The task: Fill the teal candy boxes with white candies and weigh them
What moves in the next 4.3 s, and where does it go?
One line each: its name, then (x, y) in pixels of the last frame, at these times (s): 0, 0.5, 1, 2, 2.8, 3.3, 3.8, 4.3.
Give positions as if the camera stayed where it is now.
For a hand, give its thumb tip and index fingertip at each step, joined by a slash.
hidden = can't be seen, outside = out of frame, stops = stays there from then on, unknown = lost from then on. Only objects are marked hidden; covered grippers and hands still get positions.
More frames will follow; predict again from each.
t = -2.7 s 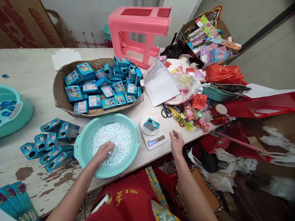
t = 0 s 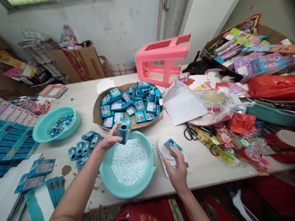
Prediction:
teal candy box: (125, 130) (155, 156) (149, 159) (130, 173) (133, 170) (133, 170) (139, 168) (138, 163)
left hand: (122, 138)/(124, 126) (132, 144)/(131, 141) (142, 180)/(142, 175) (115, 153)/(117, 158) (121, 152)/(123, 158) (120, 153)/(123, 156) (129, 167)/(125, 160) (134, 172)/(133, 171)
right hand: (165, 158)/(170, 148) (162, 155)/(162, 150) (154, 159)/(157, 157) (128, 176)/(129, 168) (132, 173)/(132, 165) (131, 173)/(131, 165) (139, 171)/(141, 164) (138, 168)/(141, 160)

